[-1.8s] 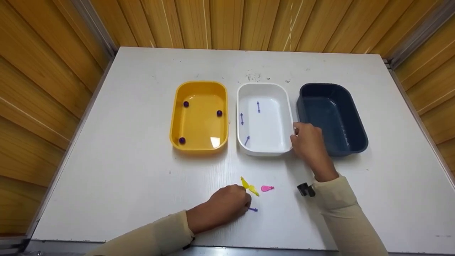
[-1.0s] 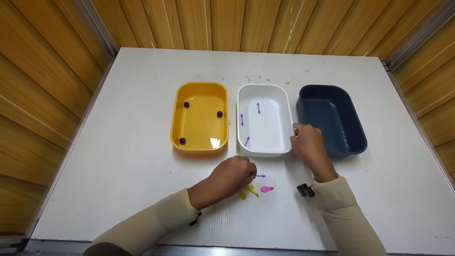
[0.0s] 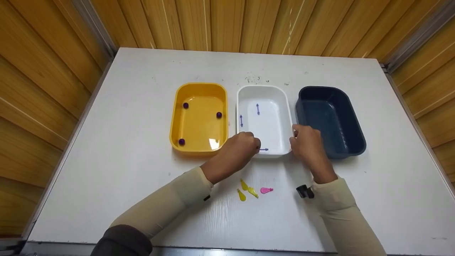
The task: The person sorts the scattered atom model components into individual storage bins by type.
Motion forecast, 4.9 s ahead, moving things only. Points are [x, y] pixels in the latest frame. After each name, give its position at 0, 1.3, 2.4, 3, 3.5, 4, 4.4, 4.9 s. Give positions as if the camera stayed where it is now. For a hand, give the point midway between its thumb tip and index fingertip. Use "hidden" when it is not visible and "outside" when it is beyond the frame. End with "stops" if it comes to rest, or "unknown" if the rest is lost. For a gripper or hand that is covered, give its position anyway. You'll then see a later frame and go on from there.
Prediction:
purple bond stick: [263, 149] [247, 117] stops
yellow teardrop-shaped piece: [244, 185] [244, 185] [245, 187] [251, 182] [260, 177] [279, 168] [300, 153] [314, 147]
left hand: [264, 150] [249, 181] [248, 184] [252, 182] [259, 179] [276, 170] [295, 155] [313, 147]
right hand: [296, 138] [313, 130] [371, 136] [365, 139] stops

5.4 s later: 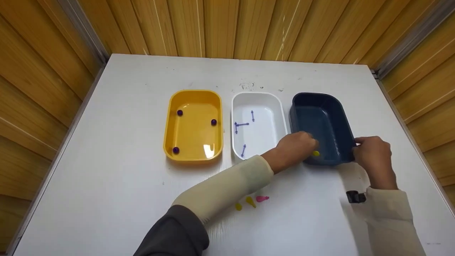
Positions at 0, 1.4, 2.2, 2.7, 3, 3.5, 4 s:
yellow teardrop-shaped piece: [238, 206] [238, 206] [241, 205] [250, 200] [256, 197] [273, 189] [295, 173]
left hand: [313, 150] [249, 196] [246, 204] [251, 199] [257, 196] [277, 189] [295, 173]

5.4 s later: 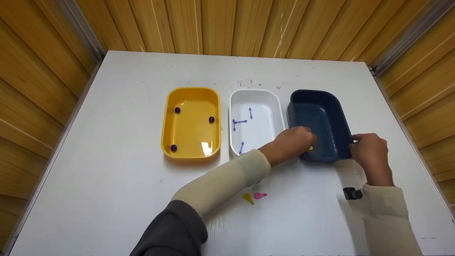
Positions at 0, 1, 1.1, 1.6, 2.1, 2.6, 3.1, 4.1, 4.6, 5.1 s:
yellow teardrop-shaped piece: [248, 198] [248, 198] [248, 198] [248, 198] [248, 198] [250, 200] [251, 199] [283, 172] [304, 152] [313, 147]
left hand: [311, 146] [300, 165] [298, 168] [282, 181] [265, 191] [252, 197] [251, 196] [285, 171] [304, 153] [312, 145]

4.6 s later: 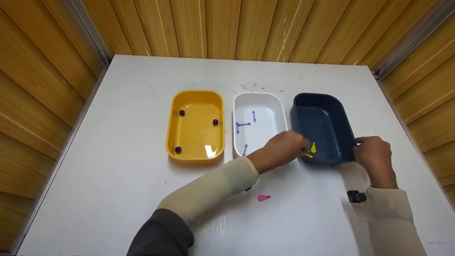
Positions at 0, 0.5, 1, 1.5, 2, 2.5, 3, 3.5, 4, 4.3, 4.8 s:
yellow teardrop-shaped piece: [308, 155] [316, 149] [312, 151] stops
pink teardrop-shaped piece: [263, 198] [263, 198] [263, 198] [263, 198] [263, 198] [263, 198] [263, 198] [268, 197] [270, 199] [279, 192] [305, 170]
left hand: [308, 155] [315, 147] [316, 147] [308, 156] [293, 170] [277, 189] [267, 198] [268, 198] [270, 198] [281, 193] [305, 170]

